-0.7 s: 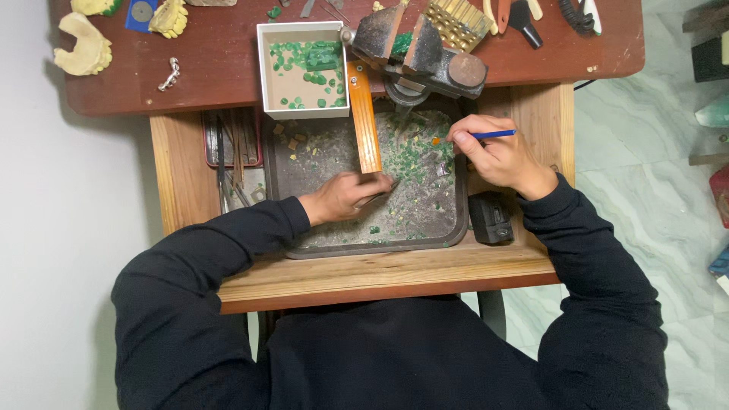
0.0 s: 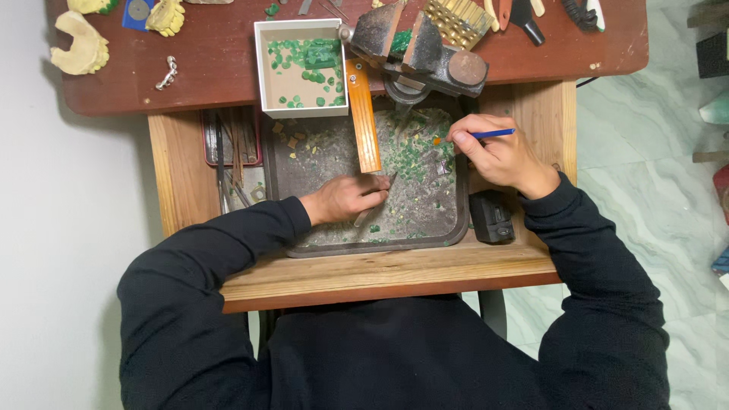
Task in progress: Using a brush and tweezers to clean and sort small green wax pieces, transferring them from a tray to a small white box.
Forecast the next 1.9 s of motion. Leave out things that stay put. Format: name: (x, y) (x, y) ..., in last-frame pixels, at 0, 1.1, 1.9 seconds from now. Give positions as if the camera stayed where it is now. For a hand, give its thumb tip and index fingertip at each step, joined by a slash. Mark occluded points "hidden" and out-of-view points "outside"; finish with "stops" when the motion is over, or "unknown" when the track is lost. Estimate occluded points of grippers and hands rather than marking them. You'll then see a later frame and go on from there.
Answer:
blue-handled paintbrush: (475, 136) (433, 140) (424, 134)
metal tweezers: (374, 203) (328, 211) (323, 206)
left hand: (382, 199)/(386, 196) (338, 211)/(342, 209) (333, 203)/(336, 203)
right hand: (455, 130)/(451, 142) (409, 139)/(405, 137) (401, 132)/(395, 132)

